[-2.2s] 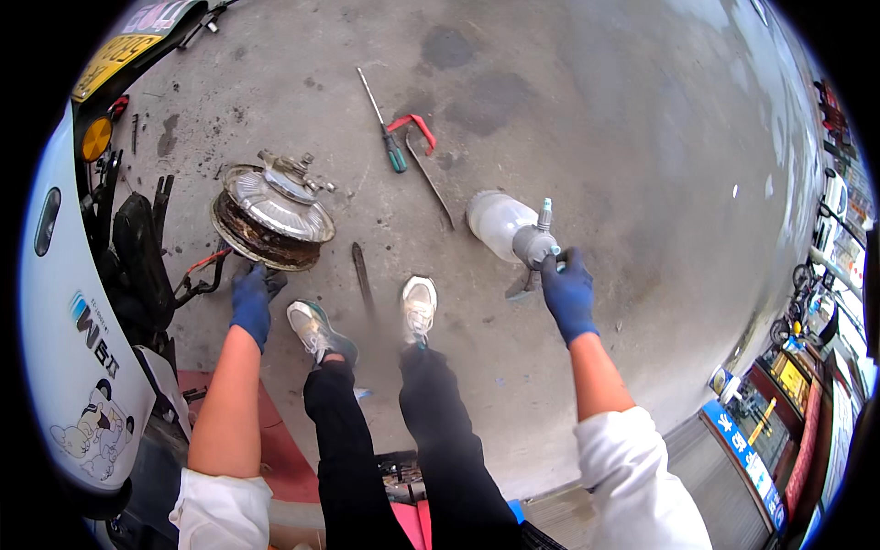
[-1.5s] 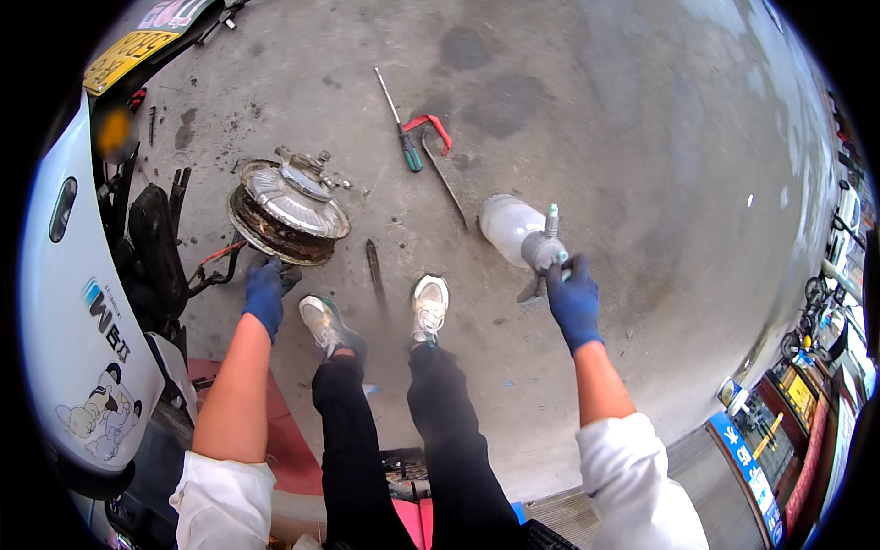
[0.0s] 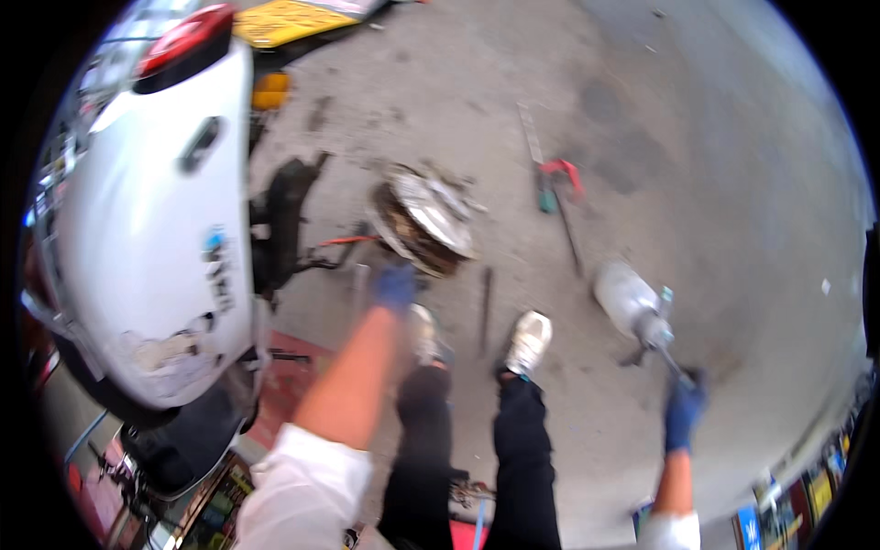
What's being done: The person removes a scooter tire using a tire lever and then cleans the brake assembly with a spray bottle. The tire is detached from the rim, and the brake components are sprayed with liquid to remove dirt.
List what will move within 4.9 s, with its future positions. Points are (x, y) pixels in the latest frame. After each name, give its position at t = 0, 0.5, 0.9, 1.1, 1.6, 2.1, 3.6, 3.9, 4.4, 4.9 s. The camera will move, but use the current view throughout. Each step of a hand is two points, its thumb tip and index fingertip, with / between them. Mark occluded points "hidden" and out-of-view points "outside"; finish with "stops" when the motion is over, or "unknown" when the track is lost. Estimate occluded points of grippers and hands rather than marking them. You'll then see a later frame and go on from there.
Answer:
rusty metal scooter wheel rim with hub: (424, 220) (458, 206) (461, 203) (448, 215) (440, 213) (441, 213) (449, 217) (454, 219) (456, 219) (438, 208)
translucent pump spray bottle: (635, 309) (640, 308) (643, 308) (644, 307) (644, 311) (611, 326) (477, 326) (476, 326) (491, 328) (473, 329)
left hand: (421, 260)/(428, 257) (449, 247)/(451, 244) (454, 243)/(457, 244) (449, 248)/(452, 244) (429, 251)/(432, 241) (434, 251)/(438, 241) (454, 268)/(456, 264) (458, 272)/(460, 271) (438, 261)/(437, 255) (425, 228)/(422, 221)

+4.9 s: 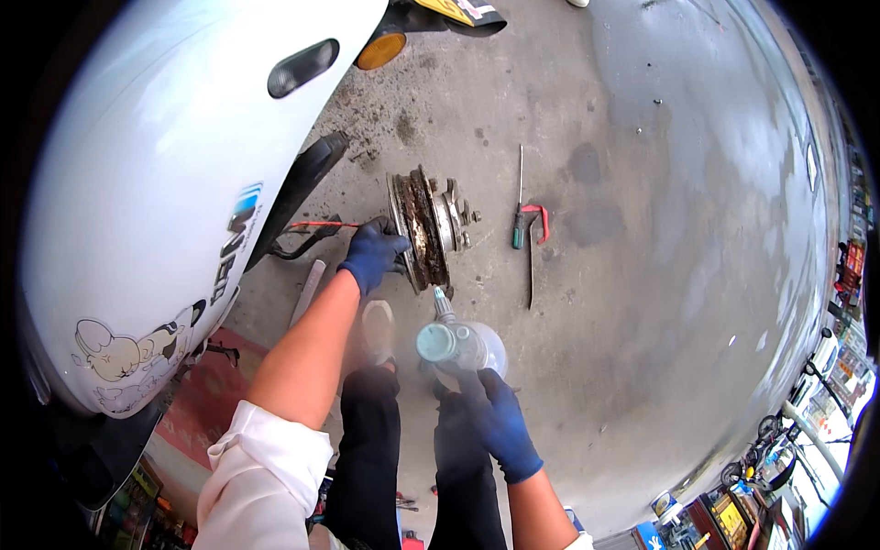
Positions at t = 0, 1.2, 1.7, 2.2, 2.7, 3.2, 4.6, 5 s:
rusty metal scooter wheel rim with hub: (424, 228) (426, 245) (427, 247) (430, 251) (426, 251) (426, 258) stops
translucent pump spray bottle: (467, 351) (454, 370) (463, 366) (462, 363) (456, 366) (452, 374) (459, 371) (456, 378)
left hand: (406, 244)/(405, 237) (406, 289)/(404, 277) (410, 288)/(404, 275) (415, 300)/(410, 287) (413, 303)/(401, 281) (419, 312)/(410, 297) (419, 316)/(410, 306) (413, 315)/(408, 306)
right hand: (466, 381)/(465, 380) (453, 392)/(455, 395) (452, 387)/(456, 393) (453, 388)/(453, 391) (443, 390)/(448, 390) (441, 397)/(448, 397) (449, 392)/(452, 399) (447, 396)/(451, 405)

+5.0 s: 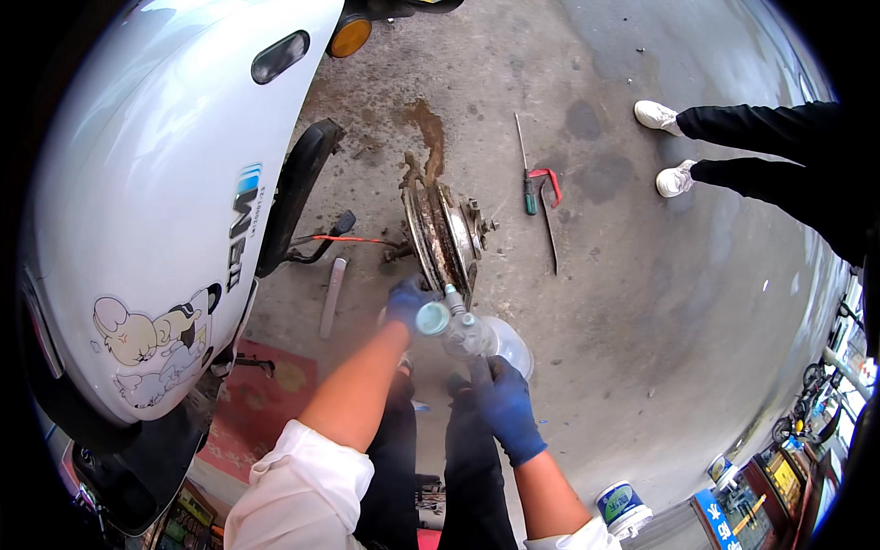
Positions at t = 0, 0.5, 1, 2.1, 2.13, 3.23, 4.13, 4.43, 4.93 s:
left hand: (437, 294)/(431, 287) (443, 301)/(430, 291) (441, 301)/(431, 288) (443, 305)/(432, 294) (444, 306)/(432, 295) (424, 276)/(424, 267) (427, 286)/(421, 278) stops
right hand: (477, 363)/(484, 374) (471, 363)/(477, 366) (477, 354)/(484, 366) (479, 354)/(484, 370) (478, 355)/(484, 369) (493, 392)/(494, 396) (477, 381)/(478, 384) (471, 380)/(472, 382) (464, 383)/(467, 380)

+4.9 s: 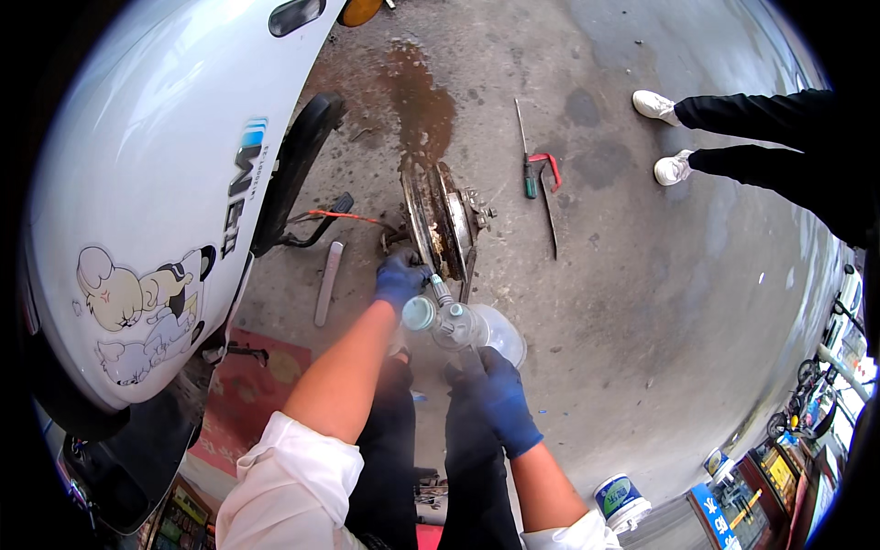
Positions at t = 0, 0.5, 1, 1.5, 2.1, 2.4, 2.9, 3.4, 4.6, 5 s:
translucent pump spray bottle: (476, 334) (479, 318) (485, 314) (484, 302) (480, 303) (480, 303) (482, 312) (497, 314) (496, 333) (487, 332)
left hand: (428, 269)/(420, 261) (434, 271)/(422, 265) (439, 274)/(424, 265) (435, 277)/(425, 265) (437, 277)/(425, 268) (437, 284)/(427, 269) (437, 288)/(428, 279) (438, 296)/(428, 281) (421, 242)/(418, 237) (420, 245)/(419, 237)
right hand: (469, 364)/(471, 362) (473, 345)/(475, 351) (477, 334)/(482, 349) (478, 328)/(479, 340) (474, 328)/(478, 337) (475, 322)/(479, 340) (478, 328)/(482, 344) (482, 349)/(487, 344) (495, 366)/(494, 371) (483, 361)/(482, 361)

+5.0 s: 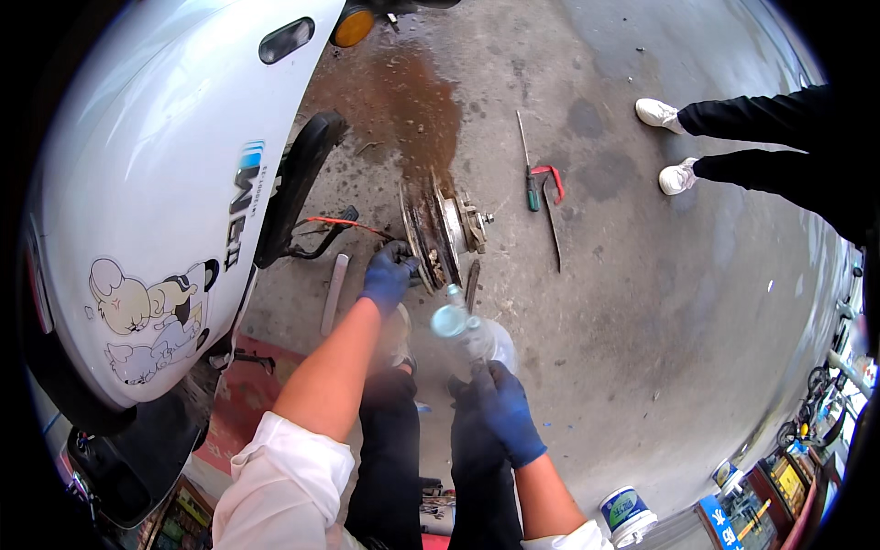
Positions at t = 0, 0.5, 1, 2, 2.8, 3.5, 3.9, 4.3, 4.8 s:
translucent pump spray bottle: (481, 345) (485, 341) (476, 333) (469, 327) (472, 323) (479, 327) (478, 329) (474, 333) (471, 327)
left hand: (417, 259)/(416, 250) (417, 257)/(415, 252) (423, 261)/(417, 256) (428, 276)/(420, 268) (430, 283)/(421, 273) (430, 303)/(424, 287) stops
right hand: (477, 373)/(476, 373) (476, 367)/(477, 370) (473, 357)/(472, 366) (470, 350)/(471, 357) (466, 352)/(471, 355) (472, 347)/(474, 362) (475, 349)/(477, 363) (466, 351)/(471, 360) (468, 340)/(471, 357)

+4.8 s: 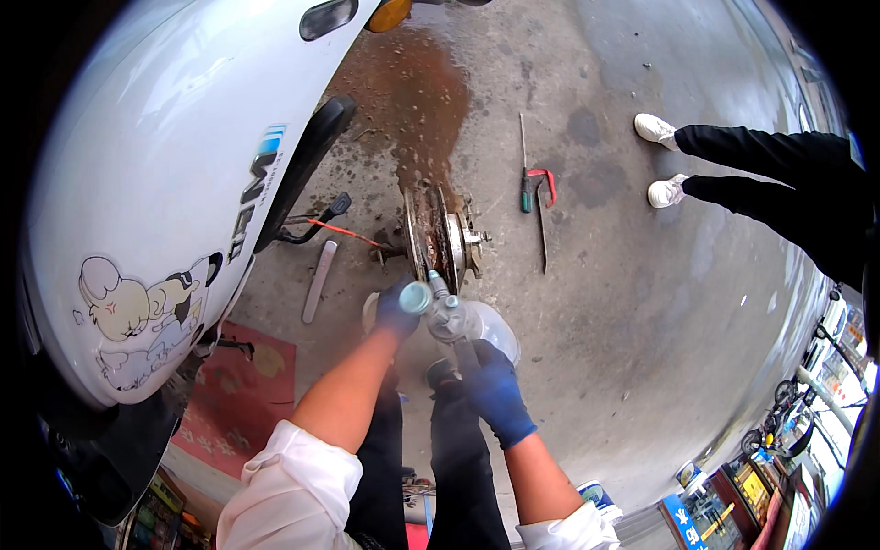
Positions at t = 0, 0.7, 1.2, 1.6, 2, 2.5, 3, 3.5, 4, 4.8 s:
translucent pump spray bottle: (469, 327) (503, 338) (494, 349) (468, 351) (472, 351) (465, 340) (468, 324) (466, 321) (467, 322) (542, 308)
left hand: (418, 298)/(417, 285) (410, 220)/(408, 218) (408, 252)/(405, 248) (412, 264)/(406, 259) (415, 272)/(408, 268) (414, 272)/(406, 267) (423, 273)/(412, 264) (420, 275)/(408, 265) (411, 283)/(403, 267) (409, 272)/(406, 268)
right hand: (467, 340)/(467, 356) (496, 370)/(494, 373) (486, 378)/(484, 383) (465, 373)/(464, 375) (461, 375)/(465, 376) (459, 358)/(463, 362) (461, 345)/(464, 355) (457, 342)/(457, 353) (445, 342)/(450, 347) (537, 339)/(540, 335)

